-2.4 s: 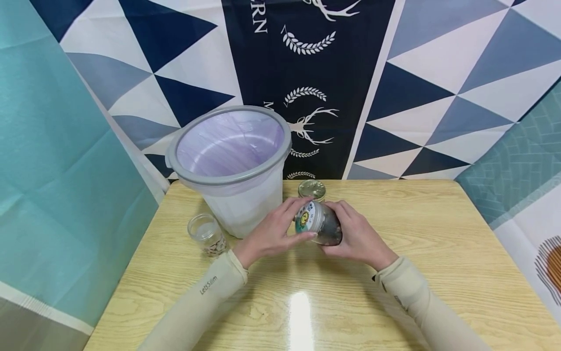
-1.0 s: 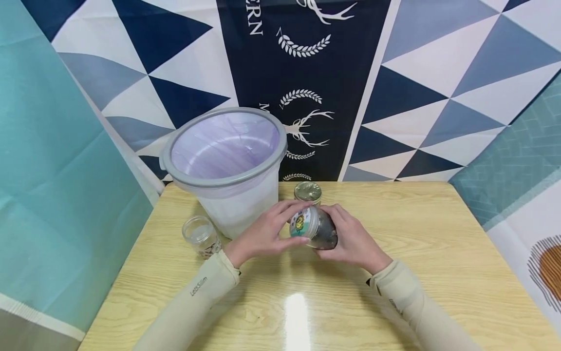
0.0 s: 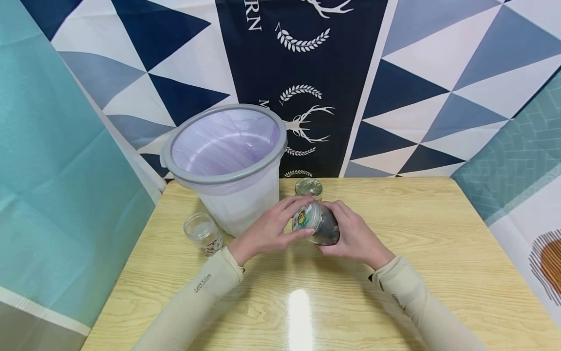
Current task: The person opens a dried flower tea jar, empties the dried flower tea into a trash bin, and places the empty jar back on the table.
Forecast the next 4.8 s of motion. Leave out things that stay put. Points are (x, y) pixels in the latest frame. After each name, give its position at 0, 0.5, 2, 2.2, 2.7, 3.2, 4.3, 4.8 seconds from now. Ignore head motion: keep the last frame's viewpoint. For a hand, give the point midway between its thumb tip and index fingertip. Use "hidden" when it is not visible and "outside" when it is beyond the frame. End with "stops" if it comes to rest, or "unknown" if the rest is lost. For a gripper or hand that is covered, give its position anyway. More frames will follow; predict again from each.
clear plastic flower tea jar: (323, 224) (323, 225) (323, 226) (323, 225) (323, 224) (324, 222) (326, 215) (331, 209)
plastic jar lid with printed label and white liner: (304, 218) (305, 219) (304, 220) (304, 219) (304, 217) (299, 214) (278, 252) (273, 257)
left hand: (323, 215) (322, 216) (324, 217) (324, 216) (322, 214) (314, 212) (294, 248) (288, 253)
right hand: (328, 226) (327, 226) (327, 227) (328, 227) (328, 226) (328, 226) (333, 217) (337, 211)

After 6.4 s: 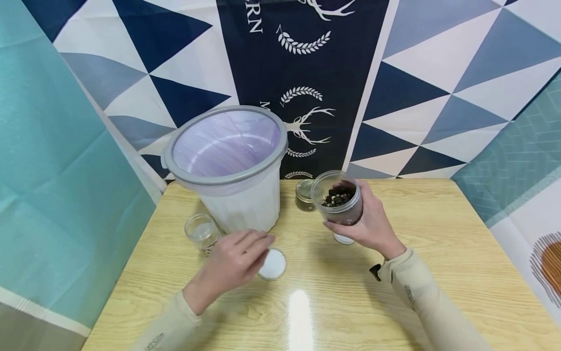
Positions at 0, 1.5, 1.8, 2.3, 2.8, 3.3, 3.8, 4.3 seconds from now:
clear plastic flower tea jar: (338, 199) (275, 104) (268, 106) (269, 106) (268, 102) (267, 105) (269, 106) (265, 108)
left hand: (279, 242) (180, 125) (187, 135) stops
right hand: (344, 201) (284, 112) (278, 114) (281, 113) (281, 107) stops

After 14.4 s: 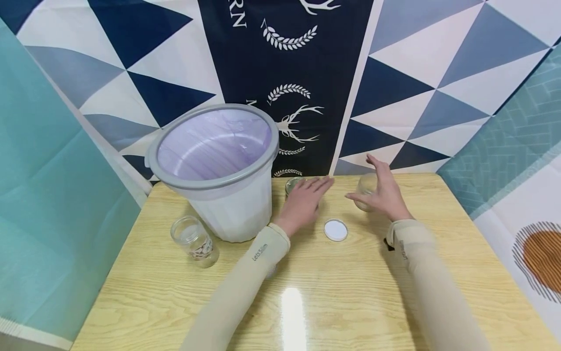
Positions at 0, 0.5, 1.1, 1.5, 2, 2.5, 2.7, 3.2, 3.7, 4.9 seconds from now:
small glass jar with gold lid: (295, 188) (295, 188) (302, 192) (312, 183) (324, 190) (321, 198) (321, 199) (319, 205) (320, 205) (325, 209)
left hand: (335, 190) (308, 186) (305, 190) (310, 182) (326, 184) (328, 189) (329, 191) (326, 197) (326, 194) (334, 205)
right hand: (367, 175) (323, 183) (309, 193) (317, 187) (327, 192) (323, 200) (323, 202) (321, 208) (324, 207) (327, 207)

